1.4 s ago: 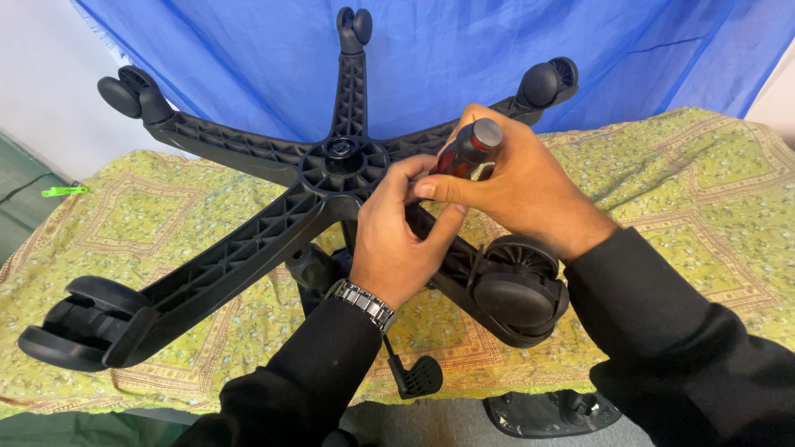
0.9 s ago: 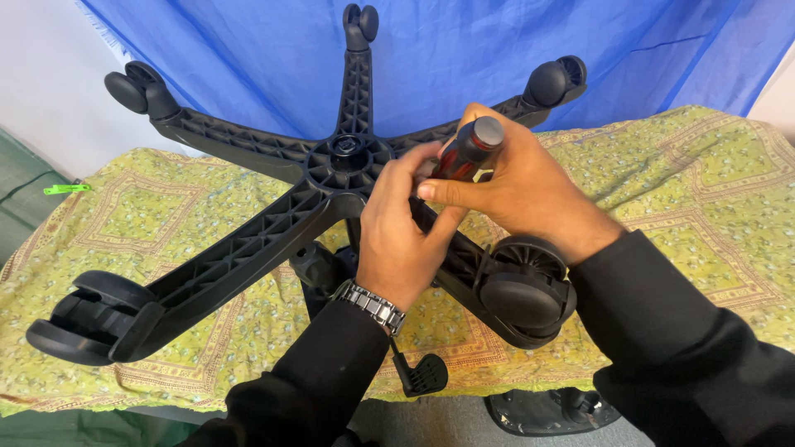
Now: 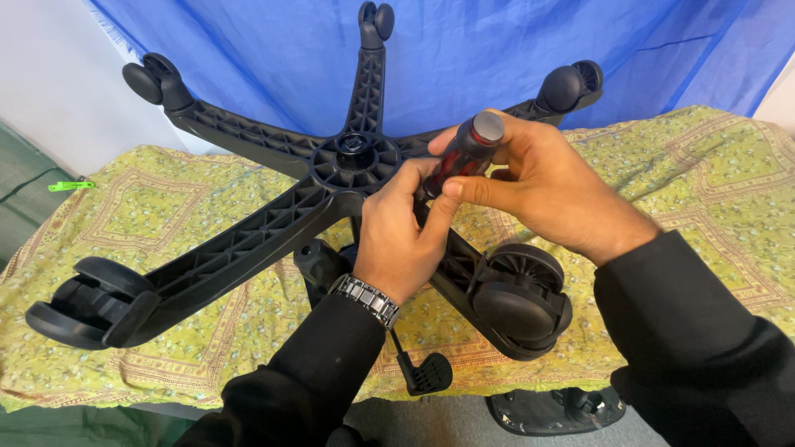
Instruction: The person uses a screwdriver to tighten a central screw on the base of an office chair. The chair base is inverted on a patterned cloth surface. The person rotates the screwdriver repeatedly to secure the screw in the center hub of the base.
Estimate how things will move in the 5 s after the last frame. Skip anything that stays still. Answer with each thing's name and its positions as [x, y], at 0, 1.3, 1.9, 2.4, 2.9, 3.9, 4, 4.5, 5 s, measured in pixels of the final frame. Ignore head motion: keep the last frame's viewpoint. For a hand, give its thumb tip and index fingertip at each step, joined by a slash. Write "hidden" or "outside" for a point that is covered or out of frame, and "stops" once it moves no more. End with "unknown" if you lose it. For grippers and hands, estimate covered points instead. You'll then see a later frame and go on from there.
left hand: [461, 185]/[442, 167] [462, 213]/[447, 177] [455, 205]/[434, 179] [452, 201]/[429, 169] [444, 207]/[431, 173] [443, 201]/[433, 174] [440, 199]/[426, 170] stops
right hand: [453, 191]/[448, 161] [428, 204]/[465, 170] [412, 211]/[453, 176] [415, 201]/[454, 176] [418, 205]/[452, 176] [413, 210]/[436, 182] [434, 210]/[432, 177] [442, 203]/[439, 169] [434, 203]/[438, 172]

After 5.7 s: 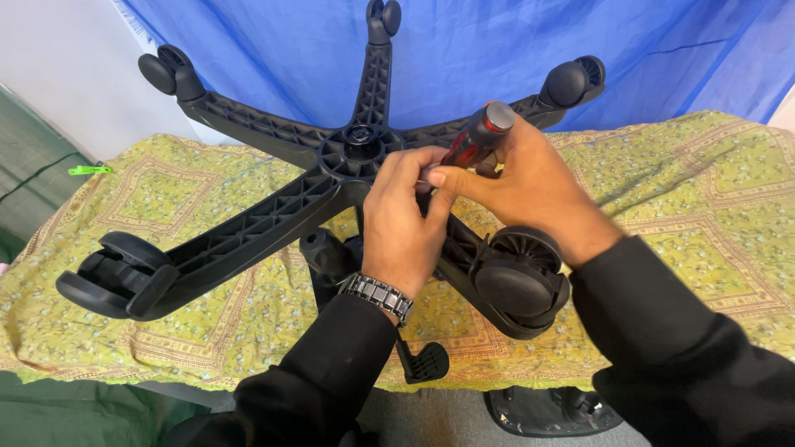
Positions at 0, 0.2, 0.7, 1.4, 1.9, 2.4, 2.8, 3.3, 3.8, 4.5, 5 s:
red and black screwdriver: [460, 154] [465, 157] [470, 160] [468, 150] [471, 159] [466, 161] [461, 162] [461, 165] [457, 173] [452, 174] [463, 169]
left hand: [453, 179]/[442, 152] [458, 179]/[446, 147] [474, 191]/[456, 142] [468, 175]/[457, 133] [472, 183]/[454, 148] [462, 183]/[449, 152] [457, 181]/[438, 160] [461, 187]/[434, 168] [461, 196]/[443, 165] [447, 195]/[437, 164] [457, 189]/[443, 161]
right hand: [436, 179]/[459, 146] [446, 178]/[450, 154] [455, 186]/[474, 163] [453, 174]/[457, 143] [449, 185]/[472, 160] [455, 195]/[455, 160] [449, 195]/[454, 157] [454, 192]/[450, 168] [440, 199]/[455, 175] [448, 204]/[445, 161] [452, 198]/[451, 162]

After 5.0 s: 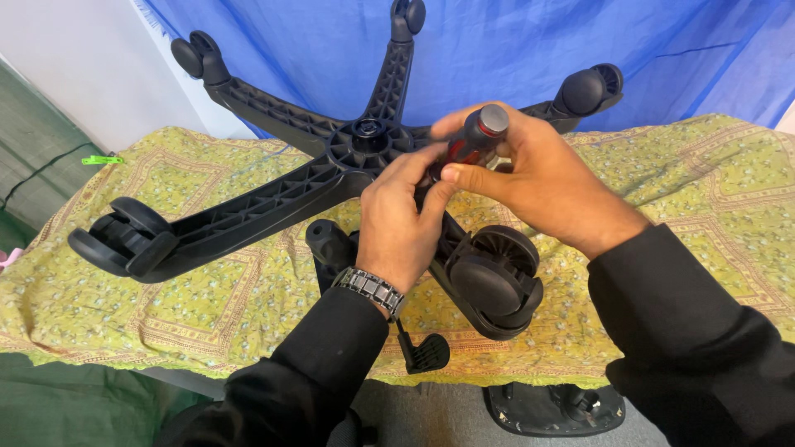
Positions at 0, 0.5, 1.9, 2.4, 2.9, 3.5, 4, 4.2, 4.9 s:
red and black screwdriver: [461, 151] [460, 154] [466, 143] [514, 81] [432, 122] [444, 102] [415, 162] stops
black five-leg chair base with casters: [370, 142] [368, 142] [366, 140] [373, 140] [390, 145] [405, 129] [382, 151] stops
left hand: [456, 173]/[443, 145] [464, 169]/[446, 142] [469, 166]/[449, 135] [476, 199]/[438, 159] [421, 293]/[424, 290] [365, 165]/[365, 141] [416, 199]/[397, 193] [416, 205]/[399, 191] [413, 203]/[399, 180]
right hand: [450, 180]/[450, 145] [454, 176]/[447, 148] [463, 169]/[462, 144] [518, 79]/[509, 71] [435, 116]/[432, 103] [445, 98]/[452, 75] [403, 178]/[404, 152] [402, 187]/[399, 165] [394, 190]/[414, 156]

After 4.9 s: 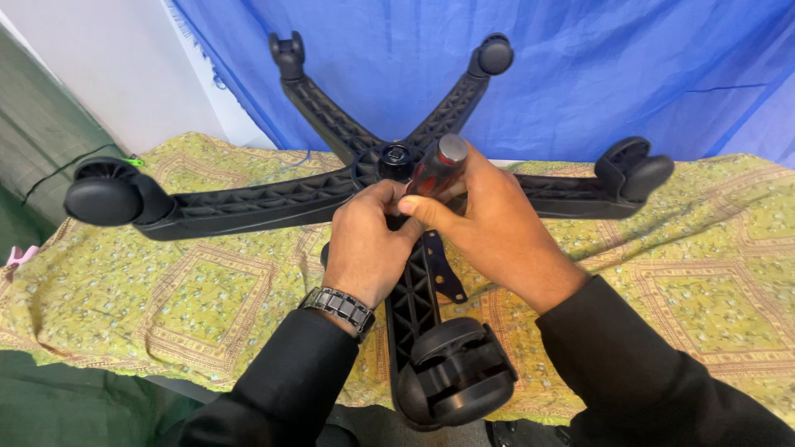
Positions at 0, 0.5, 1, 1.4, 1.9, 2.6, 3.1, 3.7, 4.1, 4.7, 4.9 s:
left hand: [423, 217]/[411, 194] [420, 234]/[399, 178] [426, 221]/[406, 189] [425, 210]/[407, 177] [423, 222]/[409, 165] [423, 208]/[417, 189] [426, 212]/[414, 189] [426, 216]/[414, 196] [427, 215]/[412, 195] [423, 213]/[412, 198] [423, 214]/[403, 187]
right hand: [406, 204]/[427, 173] [403, 208]/[411, 184] [397, 202]/[427, 177] [414, 199]/[416, 166] [421, 193]/[418, 156] [415, 215]/[402, 175] [419, 218]/[408, 187] [415, 219]/[399, 183] [418, 225]/[404, 178] [413, 219]/[404, 188] [395, 217]/[412, 179]

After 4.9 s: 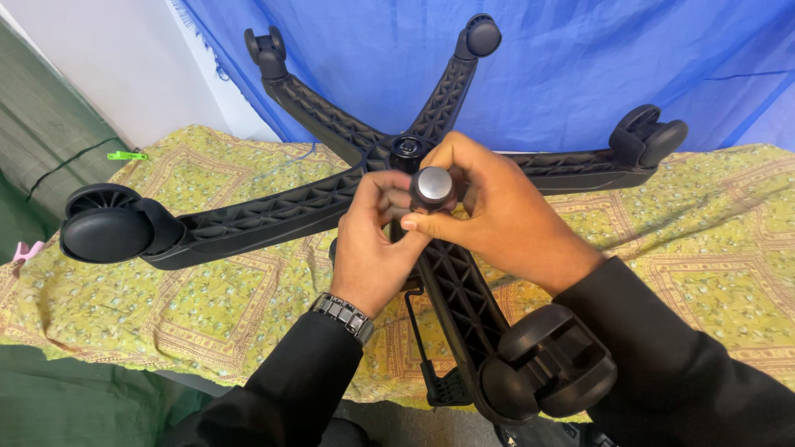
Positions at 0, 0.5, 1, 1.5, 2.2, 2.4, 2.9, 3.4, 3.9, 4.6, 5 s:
red and black screwdriver: [425, 199] [437, 205] [435, 203] [441, 202] [432, 199] [435, 200] [424, 195] [419, 194] [418, 202] [433, 204] [436, 206]
left hand: [433, 217]/[413, 188] [439, 220]/[421, 190] [436, 223]/[422, 191] [434, 221]/[417, 195] [431, 219]/[422, 183] [428, 218]/[419, 190] [430, 212]/[417, 187] [429, 213]/[416, 192] [428, 217]/[419, 186] [431, 231]/[423, 195] [439, 235]/[426, 188]
right hand: [404, 222]/[422, 182] [416, 231]/[441, 199] [420, 233]/[438, 196] [423, 233]/[424, 198] [415, 227]/[426, 196] [416, 230]/[419, 196] [418, 225]/[407, 197] [421, 222]/[405, 192] [415, 232]/[407, 204] [406, 234]/[429, 206] [409, 238]/[433, 204]

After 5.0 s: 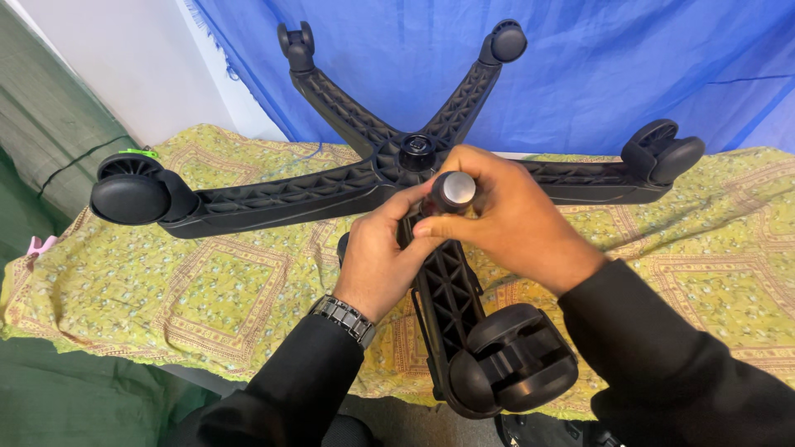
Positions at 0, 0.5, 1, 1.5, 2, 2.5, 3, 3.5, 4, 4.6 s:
left hand: [442, 231]/[429, 184] [437, 228]/[429, 182] [434, 229]/[425, 183] [434, 225]/[426, 180] [432, 224]/[426, 187] [431, 222]/[424, 188] [436, 224]/[428, 186] [438, 225]/[426, 191] [439, 219]/[425, 188] [427, 213]/[420, 184]
right hand: [413, 232]/[437, 199] [415, 229]/[438, 202] [413, 228]/[435, 196] [413, 227]/[438, 199] [418, 229]/[453, 199] [422, 227]/[451, 202] [406, 229]/[438, 197] [409, 228]/[441, 200] [409, 226]/[435, 194] [417, 226]/[416, 192]

